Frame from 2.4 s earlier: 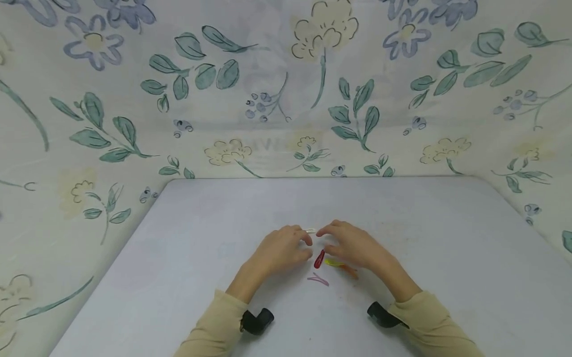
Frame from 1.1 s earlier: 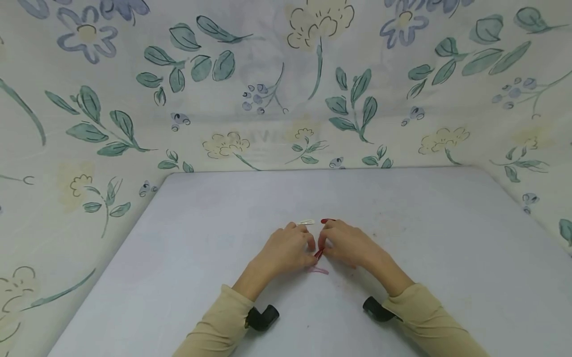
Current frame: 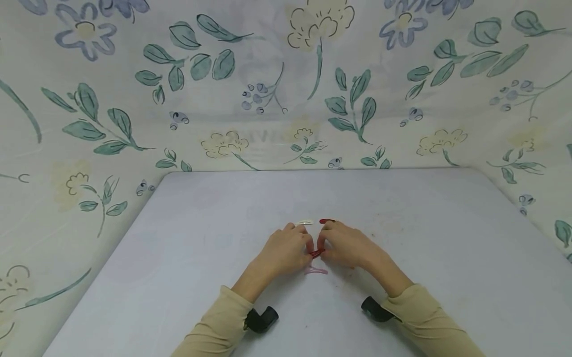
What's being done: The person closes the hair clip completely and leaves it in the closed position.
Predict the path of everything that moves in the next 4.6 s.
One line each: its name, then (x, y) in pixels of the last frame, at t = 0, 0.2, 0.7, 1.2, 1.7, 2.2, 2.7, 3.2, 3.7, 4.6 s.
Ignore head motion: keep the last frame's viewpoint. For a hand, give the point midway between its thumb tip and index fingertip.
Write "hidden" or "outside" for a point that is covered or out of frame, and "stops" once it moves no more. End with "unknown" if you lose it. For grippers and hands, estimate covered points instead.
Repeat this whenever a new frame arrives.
red snap hair clip: (316, 254) (316, 254) (315, 254) (316, 253) (313, 242) (312, 234) stops
left hand: (296, 255) (296, 255) (296, 255) (294, 254) (294, 241) (293, 232) stops
right hand: (306, 252) (305, 252) (306, 253) (306, 252) (303, 245) (303, 236) (304, 231) (304, 229) (304, 233) (303, 235)

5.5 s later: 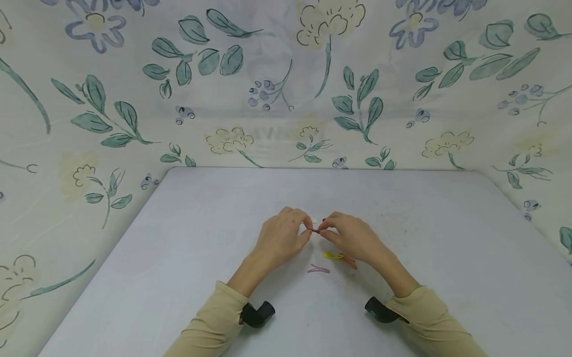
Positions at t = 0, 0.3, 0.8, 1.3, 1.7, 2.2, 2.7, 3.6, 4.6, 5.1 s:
red snap hair clip: (316, 231) (315, 230) (315, 229) (315, 230) (317, 230) (318, 229) (314, 226) (308, 215) (308, 220) (308, 226)
left hand: (295, 230) (295, 228) (296, 227) (297, 230) (305, 234) (298, 228) (291, 225) (287, 216) (287, 221) (286, 227)
right hand: (306, 234) (304, 235) (303, 232) (304, 236) (305, 231) (306, 230) (306, 227) (299, 217) (301, 222) (301, 227)

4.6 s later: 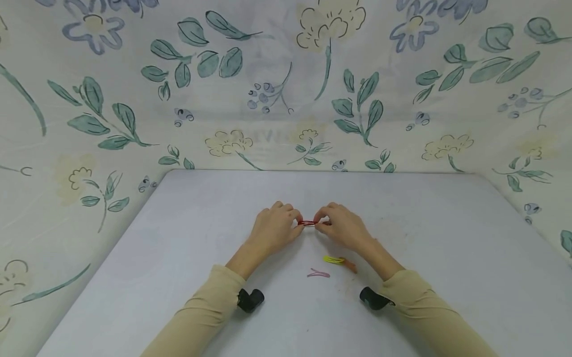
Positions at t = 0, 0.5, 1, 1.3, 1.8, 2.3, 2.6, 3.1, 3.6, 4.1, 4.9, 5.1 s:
left hand: (287, 224) (286, 230) (286, 230) (286, 230) (286, 231) (287, 230) (292, 231) (306, 238) (310, 252) (311, 258) stops
right hand: (300, 225) (301, 230) (301, 231) (301, 232) (302, 233) (303, 233) (309, 233) (320, 237) (321, 253) (321, 260) stops

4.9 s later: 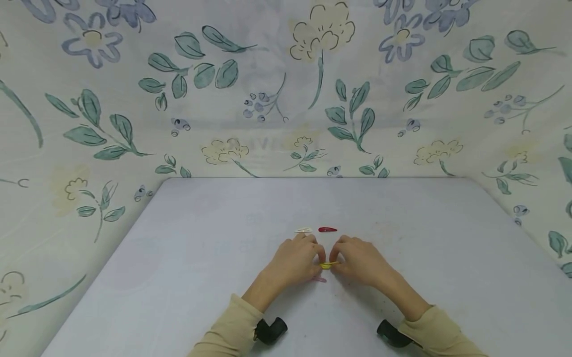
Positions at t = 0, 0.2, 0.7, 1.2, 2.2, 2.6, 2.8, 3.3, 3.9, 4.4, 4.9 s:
yellow snap hair clip: (327, 266) (326, 265) (325, 264) (325, 262) (322, 244) stops
left hand: (306, 264) (305, 264) (304, 264) (303, 260) (300, 242) stops
right hand: (317, 264) (317, 263) (317, 263) (316, 261) (313, 247) (314, 242) (313, 241) (313, 241) (317, 243) stops

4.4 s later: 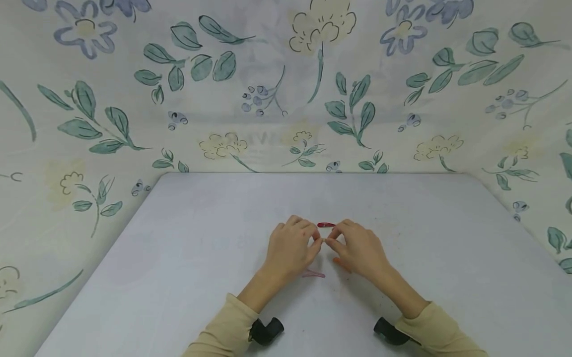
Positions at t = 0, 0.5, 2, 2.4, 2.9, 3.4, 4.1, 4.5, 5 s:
yellow snap hair clip: (324, 240) (323, 239) (324, 237) (328, 234) (327, 228) (327, 224) (326, 229) stops
left hand: (303, 237) (302, 237) (304, 233) (308, 232) (306, 227) (307, 224) (306, 229) stops
right hand: (314, 242) (313, 242) (314, 237) (317, 235) (315, 229) (316, 226) (316, 230) stops

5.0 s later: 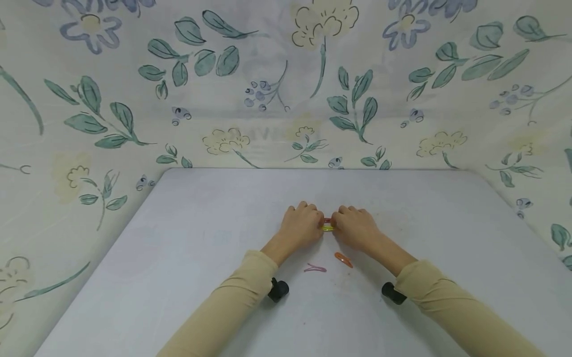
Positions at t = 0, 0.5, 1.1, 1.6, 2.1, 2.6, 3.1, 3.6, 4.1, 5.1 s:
left hand: (306, 225) (307, 226) (306, 227) (306, 225) (299, 232) (294, 246) (295, 260) (295, 266) stops
right hand: (320, 228) (320, 229) (319, 227) (321, 225) (315, 236) (310, 246) (307, 260) (309, 267) stops

